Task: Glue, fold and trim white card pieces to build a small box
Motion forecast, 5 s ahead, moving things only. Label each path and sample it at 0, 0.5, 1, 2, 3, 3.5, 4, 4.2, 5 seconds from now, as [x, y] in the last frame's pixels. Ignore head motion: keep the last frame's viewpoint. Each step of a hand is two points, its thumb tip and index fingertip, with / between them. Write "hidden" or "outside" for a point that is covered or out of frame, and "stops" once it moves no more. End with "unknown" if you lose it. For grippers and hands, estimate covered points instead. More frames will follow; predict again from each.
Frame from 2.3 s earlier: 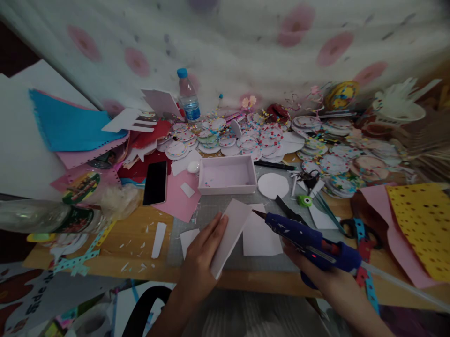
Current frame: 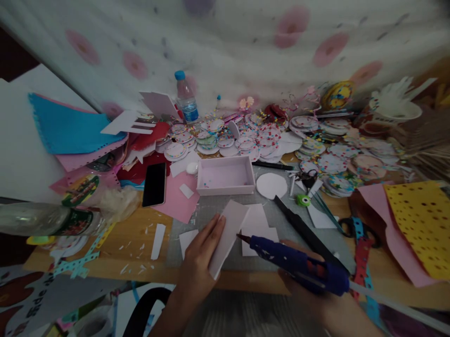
narrow white card piece: [229, 238] [228, 238] [228, 238] [230, 242] [215, 229] [215, 223] [216, 223] [219, 229] [234, 239]
notched white card piece: [257, 226] [257, 226] [257, 226] [257, 226] [257, 226] [257, 226] [257, 226] [251, 236] [264, 259]
blue hot glue gun: [301, 265] [309, 257] [313, 256] [320, 254] hidden hidden [402, 233] stops
left hand: [214, 251]/[223, 220] [210, 254]/[225, 220] [211, 254]/[224, 221] [212, 255]/[226, 224] [214, 238]/[216, 216] [226, 241]/[219, 213] [228, 245]/[220, 213] [226, 250]/[218, 216] [202, 260]/[227, 234]
right hand: [282, 270]/[278, 247] [290, 261]/[285, 241] unknown

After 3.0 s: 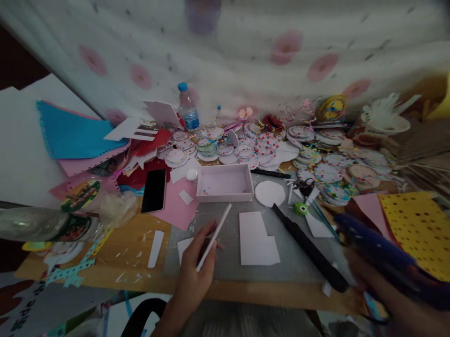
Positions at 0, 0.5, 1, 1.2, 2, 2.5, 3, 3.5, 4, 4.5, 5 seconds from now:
narrow white card piece: [214, 237] [214, 231] [215, 231] [218, 237] [233, 248] [212, 258] [207, 253] [217, 239] stops
notched white card piece: [256, 240] [256, 240] [256, 240] [250, 244] [261, 264] [270, 287] [262, 266] [247, 229] [249, 223] stops
left hand: [212, 246]/[215, 223] [225, 249]/[218, 220] [226, 253]/[219, 221] [225, 258]/[217, 224] [201, 268]/[226, 242] [209, 270]/[207, 245] [206, 229]/[208, 228] [217, 217]/[219, 211] [221, 216]/[221, 211] stops

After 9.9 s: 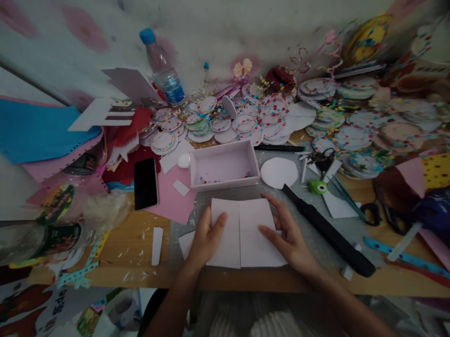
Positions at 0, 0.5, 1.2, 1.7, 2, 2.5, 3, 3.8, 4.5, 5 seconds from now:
narrow white card piece: [226, 234] [223, 234] [238, 233] [237, 231] [237, 236] [235, 242] [229, 247] [225, 276] [223, 259] [221, 258]
notched white card piece: [258, 233] [259, 233] [271, 227] [265, 228] [261, 232] [259, 239] [265, 250] [278, 283] [272, 274] [269, 278]
left hand: [225, 212]/[225, 206] [224, 214]/[224, 204] [225, 262]/[222, 231] [246, 265]/[235, 205] [242, 268]/[235, 209] [239, 275]/[233, 217] [233, 275]/[234, 221] [229, 245]/[229, 230] [234, 256]/[221, 226] [240, 263]/[215, 231]
right hand: [262, 223]/[264, 197] [264, 226]/[267, 195] [302, 256]/[288, 241] [284, 251]/[275, 231] [268, 257]/[250, 209] [261, 264]/[245, 218] [285, 271]/[266, 240] [272, 268]/[263, 232] [269, 265]/[266, 235] [266, 271]/[266, 248]

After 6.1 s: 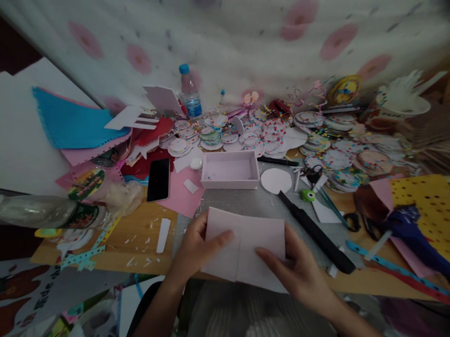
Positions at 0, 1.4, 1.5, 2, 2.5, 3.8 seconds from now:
narrow white card piece: [221, 244] [226, 265] [227, 271] [237, 318] [226, 231] [228, 243]
notched white card piece: [262, 253] [270, 266] [273, 273] [298, 320] [269, 249] [262, 237]
left hand: [233, 231]/[226, 222] [235, 228]/[221, 228] [236, 232]/[222, 230] [252, 268]/[229, 257] [212, 215]/[217, 214] [235, 226]/[228, 232]
right hand: [260, 248]/[260, 228] [262, 246]/[256, 233] [265, 252]/[258, 236] [290, 296]/[275, 262] [279, 231]/[269, 215] [272, 253]/[264, 244]

